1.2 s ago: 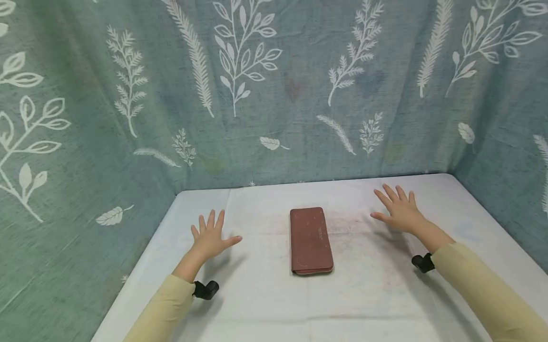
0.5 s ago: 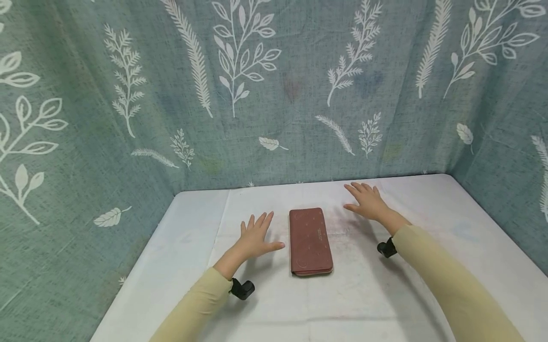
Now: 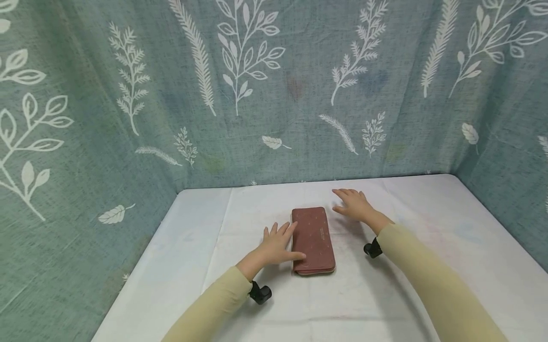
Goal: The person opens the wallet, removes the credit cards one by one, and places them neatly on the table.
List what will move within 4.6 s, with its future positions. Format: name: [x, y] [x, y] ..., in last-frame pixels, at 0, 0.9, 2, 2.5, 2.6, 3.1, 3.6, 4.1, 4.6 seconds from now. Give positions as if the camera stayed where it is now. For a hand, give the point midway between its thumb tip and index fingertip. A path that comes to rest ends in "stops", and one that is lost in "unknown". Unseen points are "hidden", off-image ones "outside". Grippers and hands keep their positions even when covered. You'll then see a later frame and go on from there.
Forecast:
reddish-brown zip wallet: [313, 241] [313, 241] [314, 249] [314, 253] [314, 253] hidden hidden hidden [314, 252]
right hand: [322, 199] [310, 207] [312, 217] [312, 219] [312, 219] [306, 211] [294, 208] [288, 215] [289, 217]

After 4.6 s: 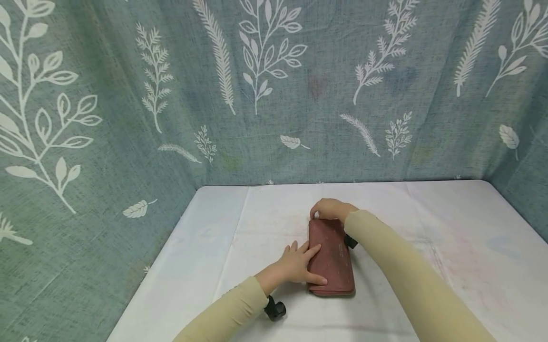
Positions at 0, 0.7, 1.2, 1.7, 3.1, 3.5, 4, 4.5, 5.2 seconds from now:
right hand: [305, 218] [305, 220] [304, 218] [307, 216] [332, 216] [340, 218] [345, 228] [348, 249] [354, 280]

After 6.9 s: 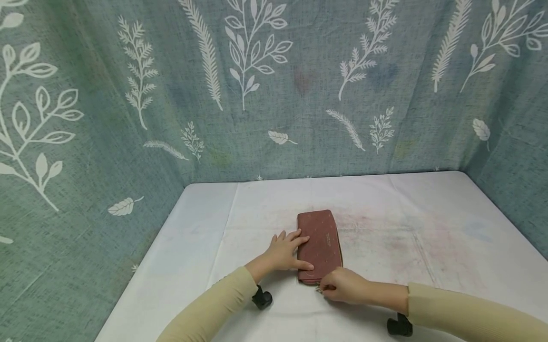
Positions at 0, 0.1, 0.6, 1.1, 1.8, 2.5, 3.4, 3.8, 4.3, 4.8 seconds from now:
right hand: [310, 294] [308, 293] [294, 293] [294, 292] [303, 290] [326, 249] [330, 249] [333, 251] [334, 250] [330, 246]

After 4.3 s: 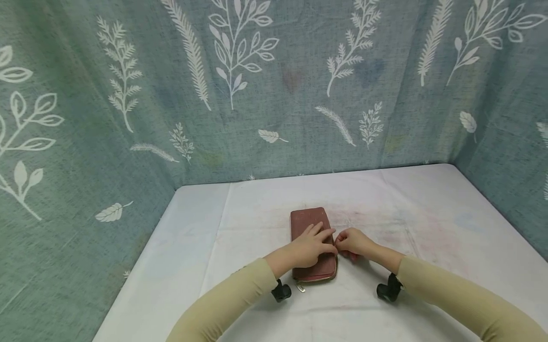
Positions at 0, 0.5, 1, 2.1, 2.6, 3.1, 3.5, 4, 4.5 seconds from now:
reddish-brown zip wallet: [313, 244] [313, 244] [313, 242] [307, 241] [305, 241] [297, 240] [293, 239] [289, 240] [288, 240]
blue credit card: hidden hidden [327, 252] [327, 252] [327, 252] [323, 247] [320, 245] [314, 243] [313, 242]
left hand: [316, 250] [312, 250] [300, 242] [268, 238] [263, 240] [253, 243] stops
right hand: [326, 246] [322, 243] [321, 240] [321, 240] [319, 240] [315, 236] [312, 234] [307, 233] [305, 233]

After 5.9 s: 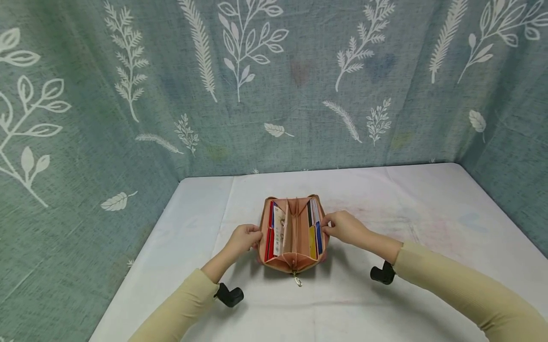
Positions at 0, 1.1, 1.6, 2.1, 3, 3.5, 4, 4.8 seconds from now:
blue credit card: [319, 238] [322, 240] [324, 240] [327, 239] [335, 229] [346, 215] [356, 209] [358, 205]
right hand: [311, 229] [311, 242] [313, 243] [319, 239] [333, 229] [345, 218] [354, 213] [357, 209]

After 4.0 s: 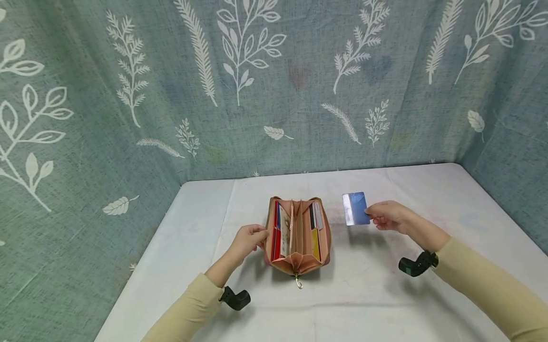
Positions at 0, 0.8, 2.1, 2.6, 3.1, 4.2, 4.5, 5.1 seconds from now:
right hand: [354, 213] [357, 210] [346, 203] [322, 209] [313, 212] [314, 220] [315, 221] [312, 215]

